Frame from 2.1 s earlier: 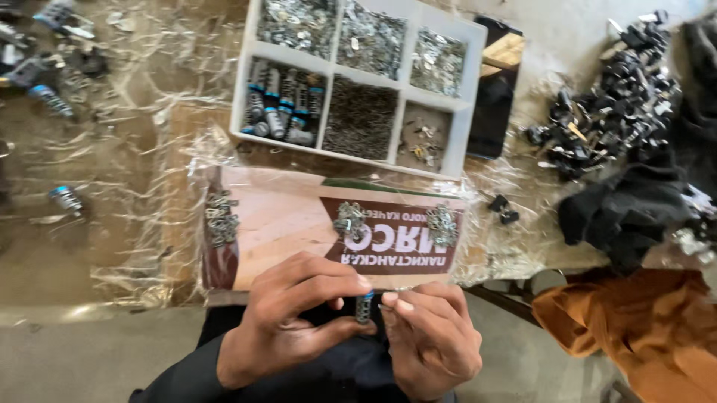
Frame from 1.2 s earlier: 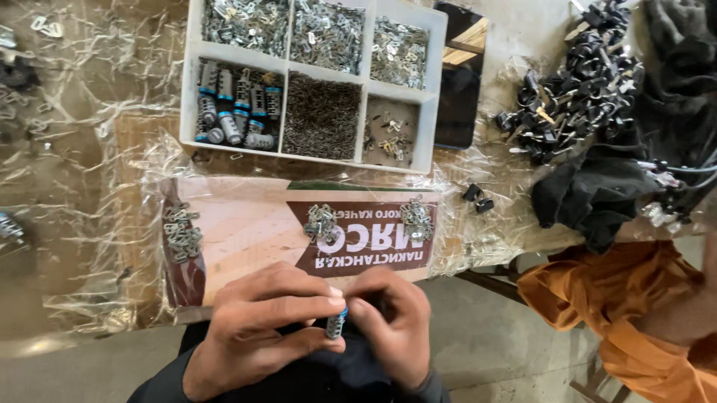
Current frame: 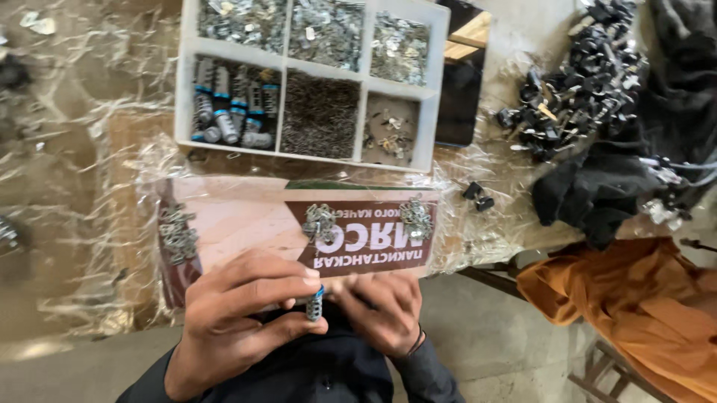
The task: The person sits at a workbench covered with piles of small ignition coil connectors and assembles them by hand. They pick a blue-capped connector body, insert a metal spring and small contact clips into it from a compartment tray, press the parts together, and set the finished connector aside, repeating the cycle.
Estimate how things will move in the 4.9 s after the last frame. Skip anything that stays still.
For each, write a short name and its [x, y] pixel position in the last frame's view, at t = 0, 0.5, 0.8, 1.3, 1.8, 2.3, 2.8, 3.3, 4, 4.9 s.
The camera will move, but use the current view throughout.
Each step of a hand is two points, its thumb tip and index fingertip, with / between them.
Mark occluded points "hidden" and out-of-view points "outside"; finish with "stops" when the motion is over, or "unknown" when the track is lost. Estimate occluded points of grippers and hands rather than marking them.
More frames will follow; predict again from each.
blue-capped metal cylinder: [315, 303] [324, 303] [328, 301] [338, 313] [331, 308] [328, 295] [330, 291] [330, 292] [333, 305] [297, 290]
left hand: [321, 324]/[311, 281] [323, 321]/[322, 282] [333, 326]/[323, 282] [337, 331]/[332, 291] [337, 331]/[330, 287] [334, 317]/[328, 273] [332, 316]/[331, 270] [330, 316]/[328, 270] [326, 327]/[331, 285] [304, 312]/[292, 267]
right hand: [335, 299]/[336, 287] [347, 329]/[335, 318] [368, 284]/[383, 280] [352, 304]/[358, 298] [378, 265]/[401, 244] [349, 282]/[369, 262] [360, 275]/[364, 265] [349, 300]/[371, 305] [345, 300]/[354, 300] [324, 284]/[330, 255]

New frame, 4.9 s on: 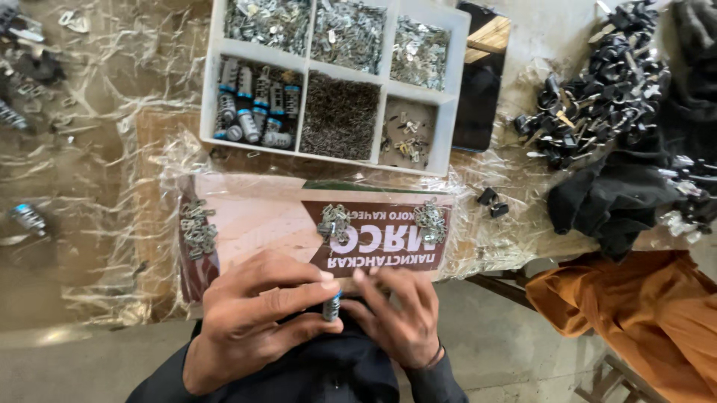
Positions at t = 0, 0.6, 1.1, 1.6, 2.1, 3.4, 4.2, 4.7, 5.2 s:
blue-capped metal cylinder: [332, 306] [340, 304] [337, 307] [334, 306] [164, 286] [311, 288] [190, 276] [261, 284] [319, 307]
small flat metal clip: hidden hidden hidden hidden hidden hidden [233, 221] [277, 241] [277, 241]
left hand: [336, 327]/[329, 285] [339, 328]/[338, 285] [333, 330]/[334, 284] [327, 326]/[323, 288] [191, 301]/[137, 267] [302, 300]/[296, 270] [214, 297]/[162, 258] [273, 306]/[249, 262] [325, 326]/[316, 290]
right hand: [348, 296]/[357, 270] [358, 315]/[373, 311] [347, 305]/[361, 304] [352, 303]/[354, 285] [257, 283]/[264, 230] [326, 290]/[333, 288] [256, 280]/[268, 223] [303, 285]/[315, 239] [359, 285]/[372, 279]

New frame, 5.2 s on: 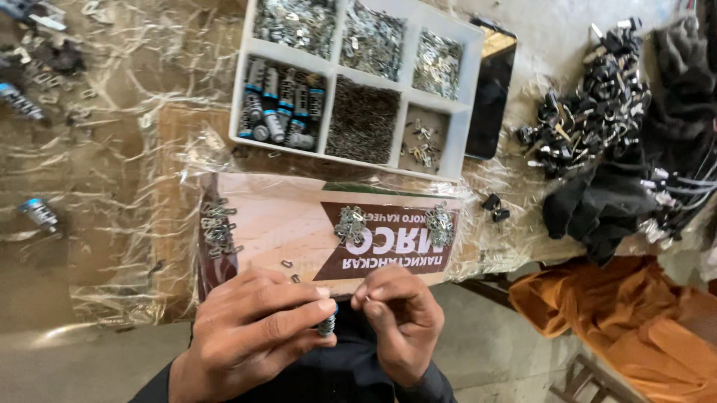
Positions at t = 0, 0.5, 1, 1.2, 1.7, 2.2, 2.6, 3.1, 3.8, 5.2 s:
blue-capped metal cylinder: [327, 321] [336, 306] [339, 307] [348, 314] [337, 278] [340, 271] [345, 282] [324, 278] hidden hidden
pair of black-headed keys: [495, 208] [495, 208] [495, 208] [495, 208] [494, 201] [393, 273] [375, 277] [353, 273] hidden hidden
left hand: [331, 341]/[325, 305] [342, 327]/[332, 284] [345, 329]/[335, 283] [347, 332]/[352, 289] [322, 282]/[329, 263] [330, 277]/[338, 255] [329, 287]/[339, 269] [324, 291]/[320, 261] [299, 263]/[261, 216] [242, 84]/[245, 81]
right hand: [362, 298]/[375, 292] [351, 311]/[371, 297] [357, 322]/[360, 295] [358, 308]/[363, 291] [489, 203]/[508, 193] [392, 283]/[399, 265] [369, 281]/[377, 266] [347, 278]/[351, 259] [438, 192]/[454, 111] [367, 235]/[357, 208]

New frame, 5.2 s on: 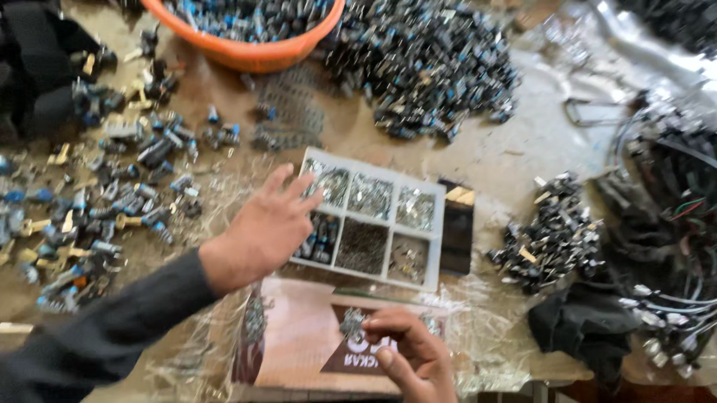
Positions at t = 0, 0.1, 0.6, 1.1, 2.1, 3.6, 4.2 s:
blue-capped metal cylinder: hidden hidden [365, 305] [349, 254] [354, 263] [364, 278] [357, 271]
left hand: [296, 231]/[298, 229] [295, 239]/[299, 232] [352, 316]/[363, 293] [345, 271]/[343, 237] [353, 275]/[354, 244] [361, 289]/[366, 264] [356, 288]/[352, 254]
right hand: [381, 351]/[373, 327] [372, 331]/[384, 306] [376, 310]/[374, 290] [361, 253]/[366, 240] [369, 266]/[368, 261] [376, 289]/[378, 287] [376, 263]/[378, 259]

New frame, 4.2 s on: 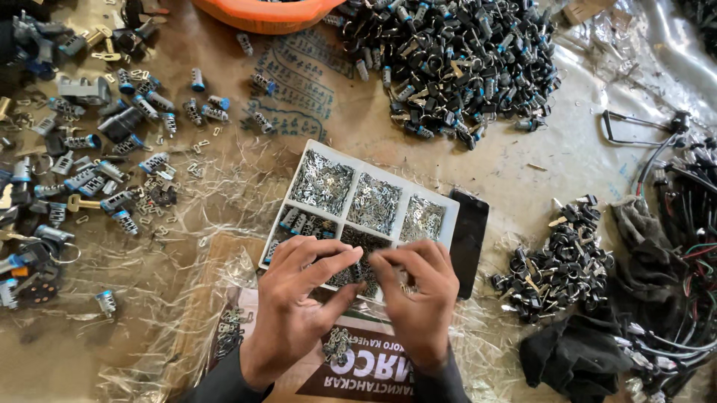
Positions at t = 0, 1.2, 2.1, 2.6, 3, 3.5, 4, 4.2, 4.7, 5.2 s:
blue-capped metal cylinder: [357, 270] [370, 289] [350, 284] [355, 287] [358, 293] [357, 290] [359, 292] [361, 294] [362, 294] [368, 293]
left hand: [354, 287]/[355, 252] [360, 306]/[364, 274] [354, 295]/[348, 267] [355, 300]/[356, 273] [360, 308]/[357, 277] [359, 306]/[349, 274] [361, 308]/[355, 273] [361, 309]/[356, 274] [360, 312]/[360, 277] [367, 307]/[367, 275]
right hand: [377, 261]/[381, 256] [376, 282]/[384, 279] [363, 281]/[364, 275] [365, 285]/[368, 278] [374, 291]/[370, 285] [369, 269]/[371, 257] [383, 289]/[380, 291] [378, 292]/[378, 293] [377, 296]/[377, 290] [382, 290]/[381, 290]

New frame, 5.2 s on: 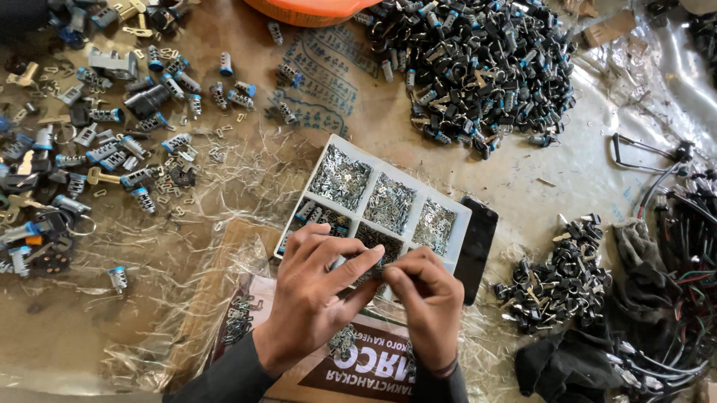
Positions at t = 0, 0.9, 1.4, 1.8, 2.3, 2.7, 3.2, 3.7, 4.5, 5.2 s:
blue-capped metal cylinder: [378, 269] [374, 274] [378, 284] [350, 295] [356, 287] [341, 283] outside [246, 353] outside outside
pair of black-headed keys: hidden hidden hidden hidden [544, 297] [455, 348] [464, 359] stops
left hand: [374, 284]/[379, 250] [371, 289]/[377, 253] [372, 300]/[374, 267] [353, 313]/[346, 274] [357, 300]/[353, 271] [344, 297]/[334, 267] outside [254, 367]/[238, 333] outside/[326, 401] outside
right hand: [388, 271]/[387, 270] [385, 278]/[385, 271] [382, 281]/[386, 262] [460, 284]/[471, 277] [551, 313]/[551, 308] [466, 346]/[466, 339] outside/[405, 402] outside/[344, 367] outside outside

